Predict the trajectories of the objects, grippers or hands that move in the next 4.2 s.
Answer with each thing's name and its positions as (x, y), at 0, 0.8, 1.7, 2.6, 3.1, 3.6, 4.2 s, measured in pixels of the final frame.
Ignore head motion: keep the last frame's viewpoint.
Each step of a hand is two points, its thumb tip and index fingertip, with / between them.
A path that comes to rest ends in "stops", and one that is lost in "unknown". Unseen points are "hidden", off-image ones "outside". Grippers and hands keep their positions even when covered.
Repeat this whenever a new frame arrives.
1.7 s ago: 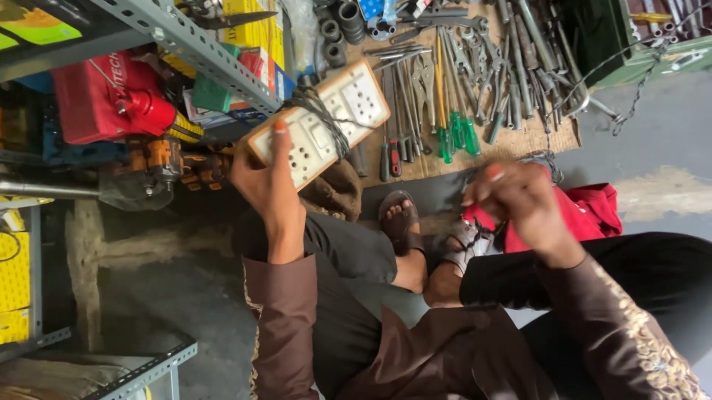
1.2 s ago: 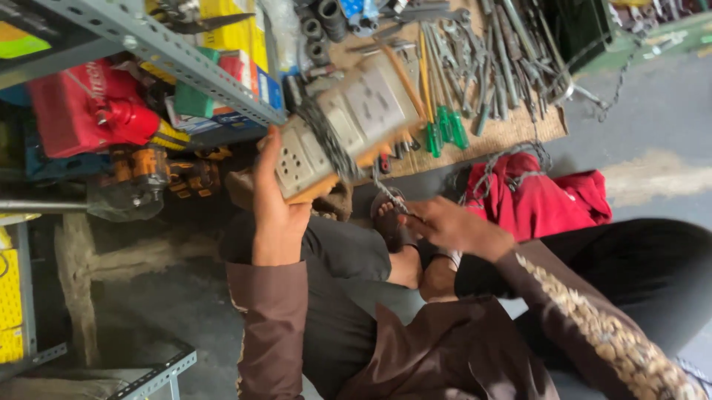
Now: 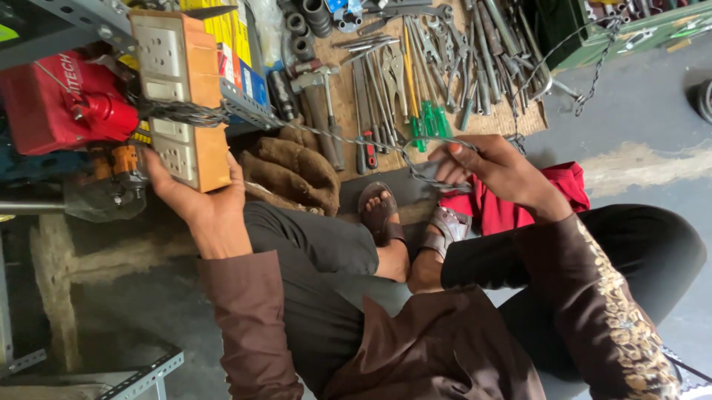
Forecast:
wooden extension socket board with twisted black cord: (178, 102) (150, 97) (363, 124) (355, 134) (379, 135) (388, 189) (362, 128)
left hand: (139, 149)/(171, 126) (119, 154)/(155, 127) (304, 130)/(298, 121) (329, 137)/(308, 124) (307, 133)/(327, 126) (386, 191)/(368, 157) (352, 143)/(313, 117)
right hand: (456, 150)/(433, 157) (491, 139)/(483, 156) (385, 204)/(389, 173) (495, 145)/(486, 168) (393, 221)/(388, 208) (432, 189)/(446, 180) (423, 187)/(421, 166)

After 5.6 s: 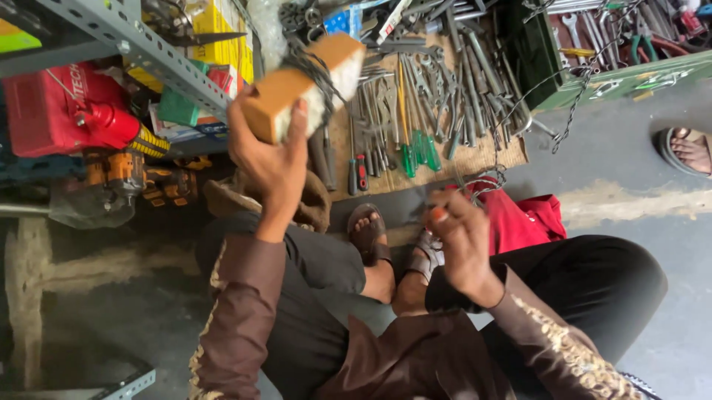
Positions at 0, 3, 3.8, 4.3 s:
wooden extension socket board with twisted black cord: (304, 88) (425, 164) (424, 127) (449, 83)
left hand: (303, 106)/(257, 89) (381, 165)/(379, 156) (421, 115)/(397, 89) (434, 79)/(399, 65)

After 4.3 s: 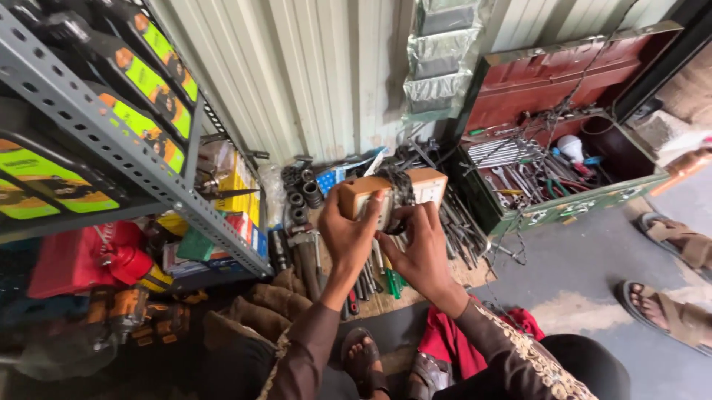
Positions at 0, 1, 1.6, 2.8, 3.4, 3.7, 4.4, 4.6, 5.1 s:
wooden extension socket board with twisted black cord: (392, 196) (384, 214) (381, 217) (333, 180) (295, 170) (337, 186) (374, 242) (383, 252) (413, 222)
left hand: (380, 194)/(356, 185) (391, 203)/(366, 192) (387, 204)/(365, 191) (304, 182)/(295, 185) (249, 174)/(254, 177) (283, 181)/(288, 173) (377, 221)/(362, 212) (379, 221)/(368, 212) (401, 218)/(388, 194)
right hand: (381, 235)/(400, 214) (381, 258)/(396, 184) (383, 242)/(396, 186) (381, 240)/(379, 221) (383, 265)/(381, 267) (377, 263)/(374, 262) (384, 259)/(391, 207) (391, 252)/(389, 218) (434, 211)/(424, 196)

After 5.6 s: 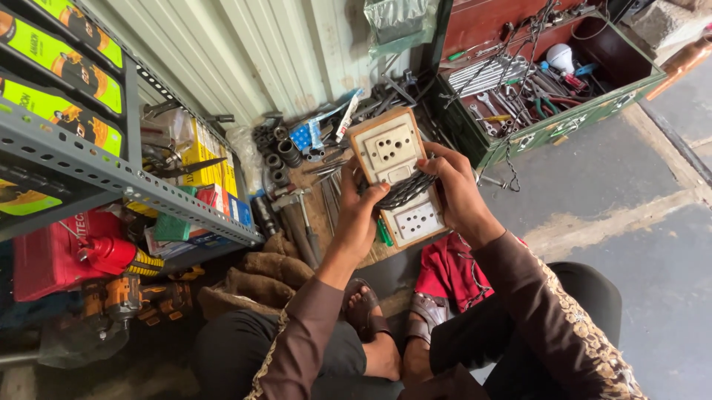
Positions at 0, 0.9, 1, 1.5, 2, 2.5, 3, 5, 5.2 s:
wooden extension socket board with twisted black cord: (398, 178) (359, 165) (350, 159) (349, 152) (367, 156) (162, 119) (113, 147) hidden hidden
left hand: (387, 189)/(369, 156) (369, 181)/(339, 141) (363, 176)/(328, 139) (366, 177)/(313, 156) (368, 176)/(337, 157) (153, 166)/(172, 122) (95, 213)/(129, 162) unknown
right hand: (427, 166)/(411, 147) (437, 180)/(433, 184) (444, 183)/(432, 185) (379, 214)/(369, 179) (385, 222)/(375, 177) (367, 228)/(361, 207) (357, 244)/(349, 213) (378, 240)/(383, 238) (392, 245)/(388, 243)

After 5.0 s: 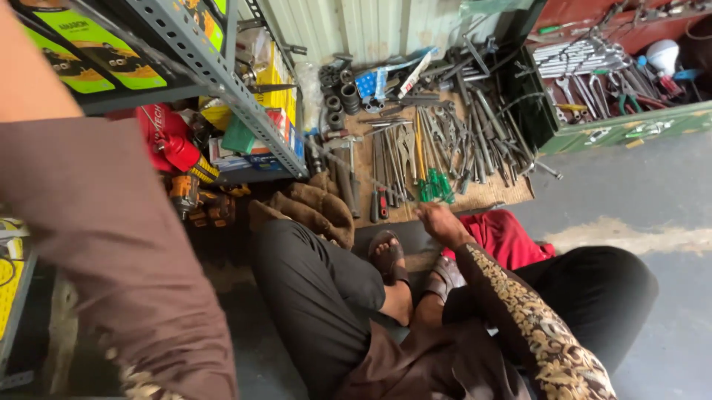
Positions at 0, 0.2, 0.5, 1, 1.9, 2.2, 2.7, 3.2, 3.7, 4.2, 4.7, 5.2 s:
wooden extension socket board with twisted black cord: hidden hidden (243, 22) (436, 164) (389, 206) (402, 192) (384, 170) (400, 156) (382, 222) (242, 128) (235, 113) (215, 139)
right hand: (417, 214)/(421, 214) (426, 223)/(422, 220) (420, 222)/(429, 184) (476, 172)/(464, 156) (422, 202)/(419, 196) (454, 196)/(452, 196) (411, 221)/(404, 205) (418, 223)/(412, 213) (418, 223)/(421, 208) (420, 199)/(428, 224) (435, 213)/(457, 232) (468, 202)/(476, 221)

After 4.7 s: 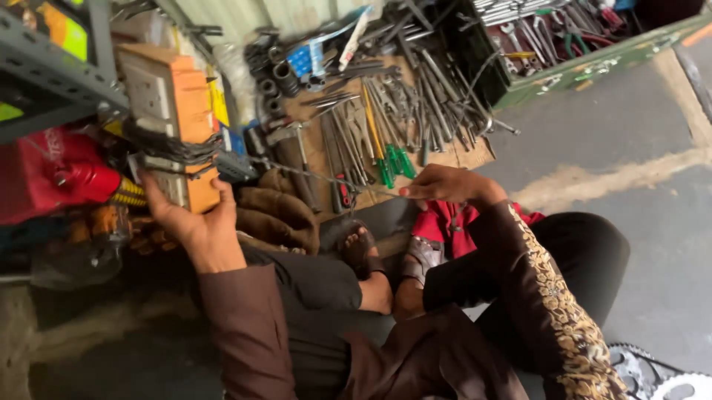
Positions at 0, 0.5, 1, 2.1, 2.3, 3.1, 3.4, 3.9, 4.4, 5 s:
wooden extension socket board with twisted black cord: (169, 128) (158, 158) (150, 180) (361, 146) (383, 250) (350, 193) (358, 205) (298, 134) (154, 124) (115, 123)
left hand: (138, 175)/(158, 161) (165, 155)/(192, 141) (124, 175)/(151, 154) (301, 159)/(300, 148) (348, 203)/(346, 177) (292, 171)/(285, 156) (358, 194)/(338, 168) (247, 168)/(238, 160) (118, 170)/(146, 152) (70, 161)/(106, 132)
right hand: (401, 194)/(428, 208) (435, 176)/(447, 192) (520, 142)/(526, 162) (394, 233)/(385, 221) (403, 185)/(393, 178) (386, 226)/(381, 213) (400, 194)/(420, 188) (382, 223)/(381, 200) (398, 243)/(400, 243) (453, 244)/(456, 243)

